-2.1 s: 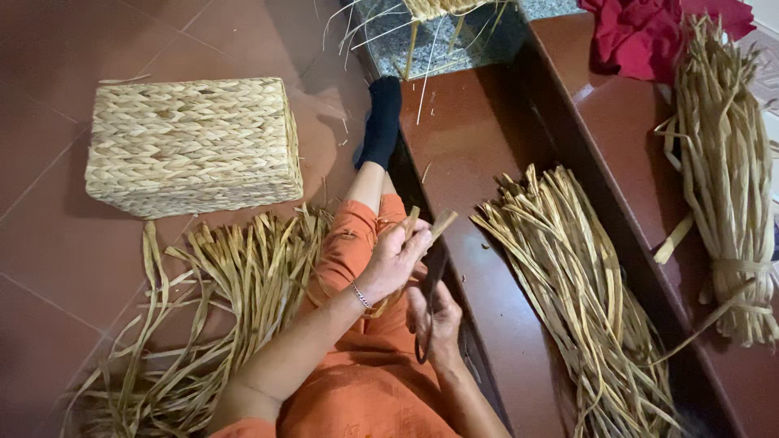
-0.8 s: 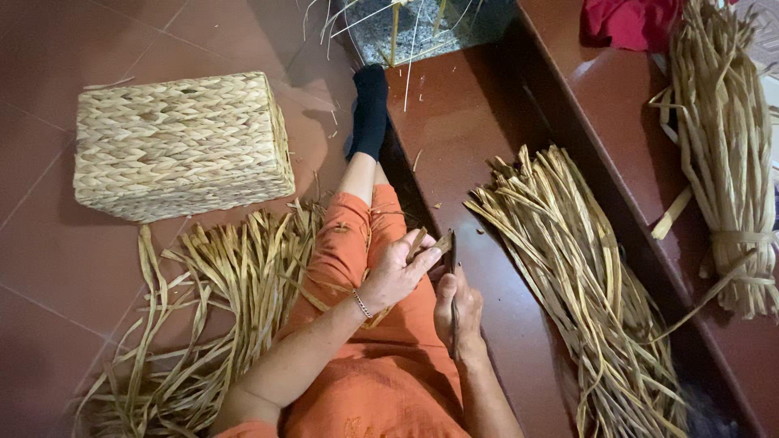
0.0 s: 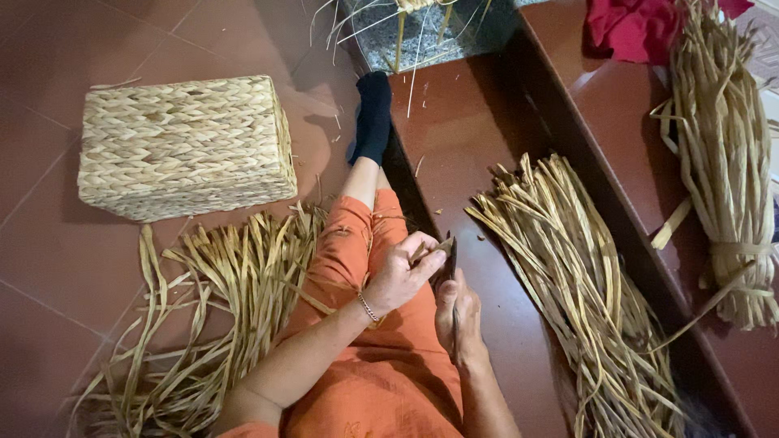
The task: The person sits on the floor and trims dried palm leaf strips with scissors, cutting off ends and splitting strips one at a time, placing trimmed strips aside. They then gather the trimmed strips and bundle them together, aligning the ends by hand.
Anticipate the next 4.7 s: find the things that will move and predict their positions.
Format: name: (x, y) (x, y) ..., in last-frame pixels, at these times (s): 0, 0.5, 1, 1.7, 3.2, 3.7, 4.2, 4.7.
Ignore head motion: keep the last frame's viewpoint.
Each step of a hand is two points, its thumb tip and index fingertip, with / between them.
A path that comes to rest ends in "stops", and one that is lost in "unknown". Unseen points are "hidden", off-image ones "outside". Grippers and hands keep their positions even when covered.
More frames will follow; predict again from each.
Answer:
black metal scissors: (452, 280) (449, 285) (448, 282) (450, 281) (523, 291) (551, 334) (538, 334) (464, 299)
few dried palm strips: (399, 275) (399, 273) (399, 273) (400, 277) (415, 257) (418, 261) (375, 259) (393, 236)
left hand: (441, 255)/(440, 254) (438, 251)/(437, 253) (438, 254)/(438, 256) (439, 260)/(437, 262) (381, 239)/(400, 241) (332, 197)/(346, 194) (351, 188)/(360, 183) (409, 234)/(415, 232)
right hand: (449, 280)/(440, 280) (445, 283)/(439, 263) (445, 285)/(438, 268) (451, 285)/(441, 268) (507, 274)/(504, 280) (544, 312)/(534, 319) (526, 318)/(525, 323) (460, 295)/(455, 270)

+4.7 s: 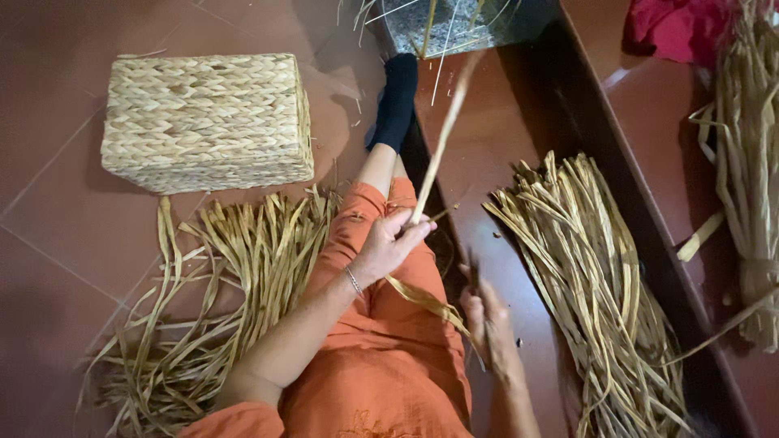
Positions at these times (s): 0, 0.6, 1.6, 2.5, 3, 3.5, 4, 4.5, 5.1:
black metal scissors: (476, 298) (466, 280) (567, 282) (489, 282) (483, 277) (734, 392) (672, 430) (632, 423) (579, 362)
few dried palm strips: (408, 229) (426, 244) (418, 255) (403, 243) (461, 270) (584, 303) (597, 295) hidden hidden
left hand: (425, 228)/(431, 226) (443, 251)/(444, 248) (421, 262)/(429, 263) (402, 251)/(421, 228) (439, 297)/(454, 253) (468, 268)/(469, 261) (536, 258)/(570, 225) (358, 200)/(362, 193) (290, 251)/(279, 239)
right hand: (473, 294)/(468, 268) (466, 274)/(449, 270) (582, 290)/(562, 246) (464, 282)/(473, 268) (463, 271)/(459, 278) (761, 354)/(737, 347) (681, 404)/(680, 405) (686, 424)/(652, 401) (608, 347)/(586, 336)

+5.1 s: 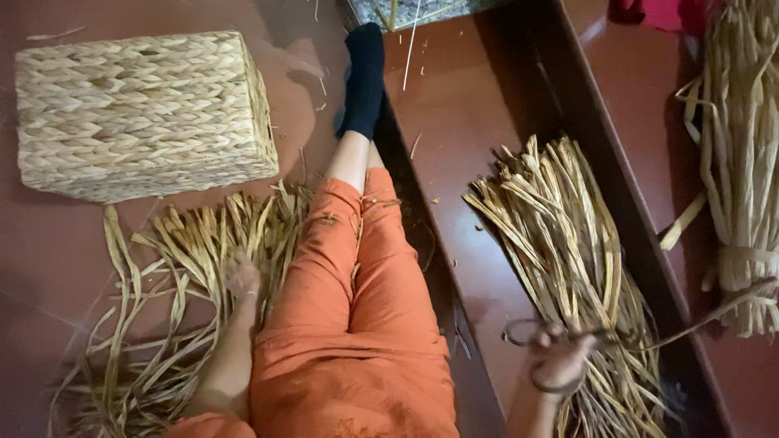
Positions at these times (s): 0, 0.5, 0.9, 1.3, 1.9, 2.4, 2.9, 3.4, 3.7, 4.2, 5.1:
black metal scissors: (560, 344) (492, 299) (442, 276) (439, 251) (445, 265) (441, 268) (447, 272) (457, 272) (434, 271) (443, 275) (451, 266)
small bunch of dried palm strips: (240, 262) (237, 229) (332, 234) (367, 265) (389, 256) (376, 253) (375, 256) (379, 257) (382, 259) (389, 265) (388, 265)
left hand: (261, 248)/(248, 237) (248, 237)/(246, 236) (331, 252)/(333, 252) (359, 284)/(363, 283) (402, 267)/(401, 264) (388, 258)/(385, 264) (387, 263)/(388, 264) (388, 258)/(394, 255) (390, 260)/(394, 261) (398, 271)/(398, 277) (395, 269)/(395, 278)
right hand: (587, 329)/(567, 318) (501, 281)/(491, 268) (431, 269)/(428, 256) (423, 246)/(418, 240) (419, 260)/(424, 248) (440, 263)/(424, 245) (443, 266)/(430, 260) (462, 280)/(435, 263) (436, 274)/(418, 263) (444, 277)/(429, 265) (459, 267)/(433, 277)

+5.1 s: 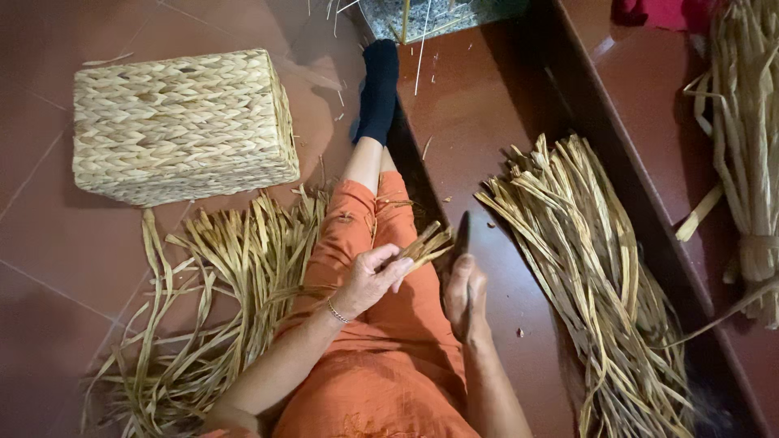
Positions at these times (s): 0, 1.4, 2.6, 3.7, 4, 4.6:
black metal scissors: (463, 258) (443, 268) (448, 269) (454, 265) (517, 261) (559, 307)
small bunch of dried palm strips: (402, 258) (401, 263) (403, 267) (407, 264) (406, 272) (422, 248)
left hand: (408, 262)/(408, 271) (410, 263)/(411, 268) (410, 264)/(410, 271) (420, 271)/(421, 259) (425, 319)/(428, 312) (343, 209)/(357, 209)
right hand: (470, 258)/(445, 271) (444, 266)/(431, 277) (454, 263)/(437, 274) (442, 255)/(435, 256) (518, 241)/(499, 240) (567, 286)/(550, 281)

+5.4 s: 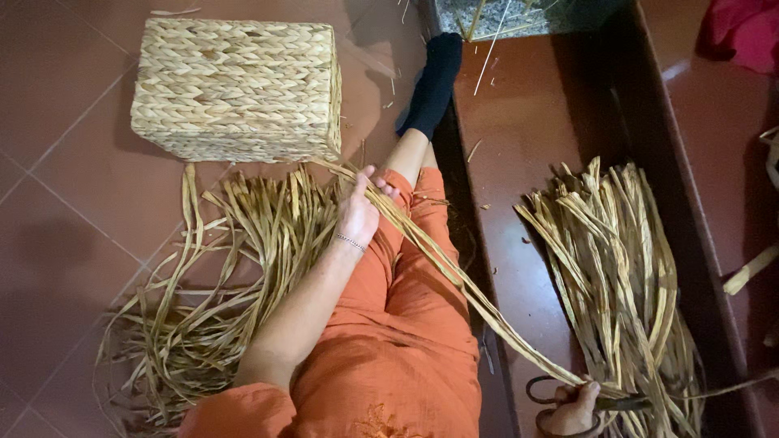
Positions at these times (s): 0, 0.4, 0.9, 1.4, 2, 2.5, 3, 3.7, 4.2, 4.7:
black metal scissors: (587, 405) (588, 411) (582, 406) (491, 317) (478, 308) (505, 295) (489, 285) (530, 280) (533, 281) (485, 283)
small bunch of dried palm strips: (444, 265) (432, 255) (413, 272) (419, 290) (428, 295) (404, 301) (408, 307) (412, 306) (412, 305) (445, 297)
left hand: (357, 170)/(371, 167) (340, 157)/(356, 152) (379, 166)/(387, 168) (442, 233)/(446, 217) (444, 251)/(458, 227) (447, 239)/(451, 237) (449, 250)/(457, 256) (448, 260)/(447, 259) (446, 259)/(446, 257) (446, 291)/(457, 229)
right hand: (605, 382)/(583, 373) (602, 389)/(583, 379) (573, 375)/(602, 390) (474, 317)/(493, 289) (466, 284)/(476, 266) (507, 296)/(486, 277) (495, 280)/(466, 273) (526, 276)/(524, 256) (536, 281)/(513, 272) (452, 278)/(465, 263)

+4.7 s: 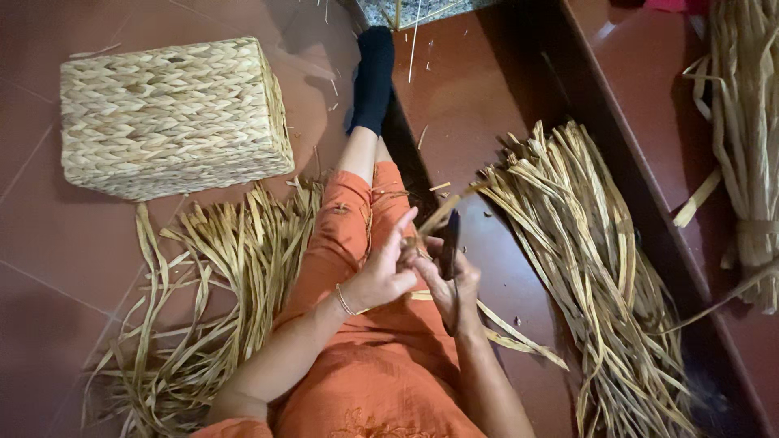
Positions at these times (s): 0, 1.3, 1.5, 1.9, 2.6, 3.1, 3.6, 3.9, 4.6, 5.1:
black metal scissors: (449, 258) outside outside outside outside hidden hidden hidden (448, 256) (442, 244)
small bunch of dried palm strips: (414, 280) (647, 302) (660, 290) (592, 322) hidden hidden hidden hidden hidden hidden
small bunch of dried palm strips: hidden hidden hidden hidden hidden hidden (249, 260) (247, 248) (329, 233) (383, 262)
left hand: (414, 273)/(413, 211) (506, 186)/(510, 192) (551, 172)/(573, 170) (476, 243)/(494, 227) (416, 218)/(420, 211) (274, 250)/(263, 231) (273, 253)/(228, 238) (268, 249)/(228, 248) (333, 236)/(338, 243) (384, 267)/(382, 273)
right hand: (417, 260)/(428, 242) outside outside outside outside (542, 307)/(560, 287) (532, 249)/(538, 238) (546, 234)/(552, 227) (445, 254)/(432, 249) (422, 244)/(432, 225)

